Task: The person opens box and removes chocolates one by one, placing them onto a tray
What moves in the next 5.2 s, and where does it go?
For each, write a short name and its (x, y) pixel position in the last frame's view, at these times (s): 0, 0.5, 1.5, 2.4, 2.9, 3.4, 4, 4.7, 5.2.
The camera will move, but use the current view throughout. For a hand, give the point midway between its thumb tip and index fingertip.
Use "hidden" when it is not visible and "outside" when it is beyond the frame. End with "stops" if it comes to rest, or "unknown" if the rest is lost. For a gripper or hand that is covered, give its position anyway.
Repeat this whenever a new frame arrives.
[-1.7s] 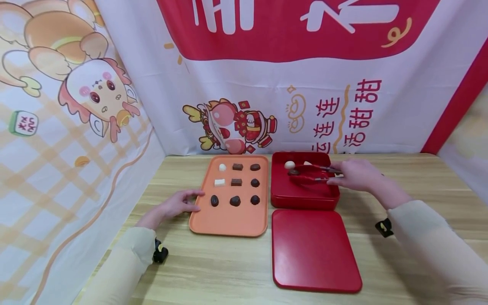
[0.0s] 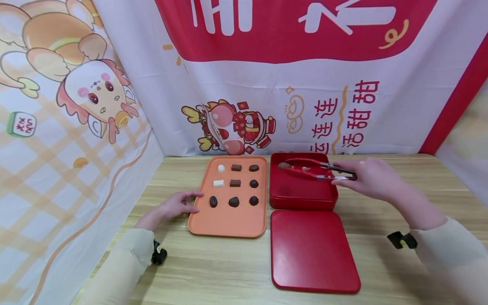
red kitchen tongs: (324, 170) (301, 186) (260, 207) (242, 209) (242, 209) (251, 199) (295, 174) (320, 165) (319, 166)
brown oval chocolate: (284, 165) (260, 186) (226, 212) (209, 216) stops
right hand: (328, 175) (305, 191) (264, 212) (244, 212) (243, 212) (255, 200) (298, 176) (323, 167) (322, 167)

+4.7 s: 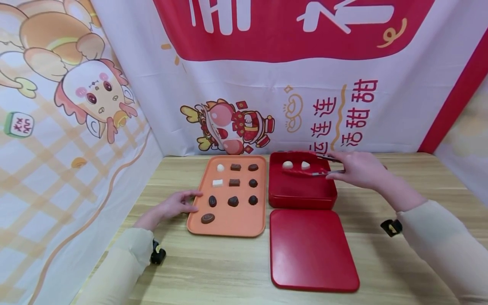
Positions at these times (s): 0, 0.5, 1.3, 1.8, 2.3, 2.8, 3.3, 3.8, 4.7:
red kitchen tongs: (319, 164) (318, 165) (314, 165) (312, 168) (311, 169) (317, 167) (320, 167) (305, 182) (280, 206)
white oval chocolate: (287, 165) (287, 165) (287, 165) (284, 168) (283, 170) (285, 165) (281, 163) (262, 180) (243, 212)
right hand: (322, 166) (320, 166) (317, 166) (315, 169) (314, 171) (319, 170) (322, 171) (308, 185) (285, 209)

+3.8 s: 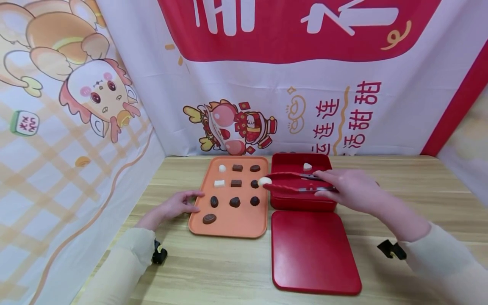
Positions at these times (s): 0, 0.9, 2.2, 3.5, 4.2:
red kitchen tongs: (307, 183) (283, 207) (265, 210) (334, 181) (338, 172)
white oval chocolate: (265, 181) (245, 212) (232, 218) stops
right hand: (311, 187) (287, 210) (268, 211) (336, 185) (339, 178)

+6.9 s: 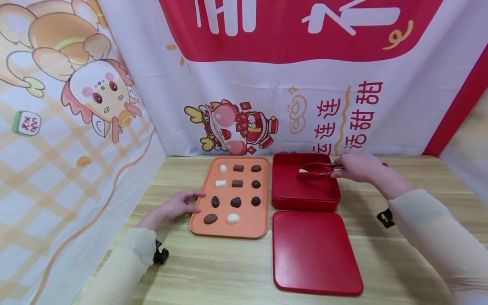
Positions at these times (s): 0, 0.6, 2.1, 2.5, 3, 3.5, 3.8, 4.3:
red kitchen tongs: (330, 169) (332, 169) (310, 200) (299, 208) (290, 211) (288, 212) (292, 207) (333, 198)
white heart-shaped chocolate: (303, 171) (301, 168) (270, 200) (262, 212) (256, 216) stops
right hand: (331, 175) (331, 173) (312, 203) (301, 211) (291, 213) (289, 213) (296, 210) (335, 204)

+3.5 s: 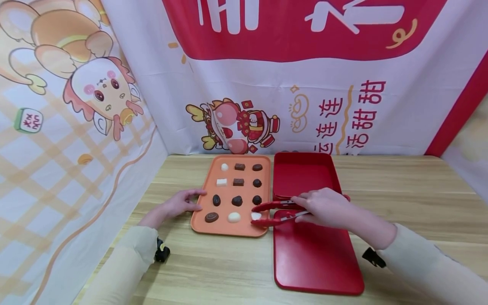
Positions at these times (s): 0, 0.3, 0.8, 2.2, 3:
red kitchen tongs: (289, 211) (293, 206) (335, 198) (398, 191) hidden
right hand: (290, 213) (297, 209) (336, 204) (396, 196) unknown

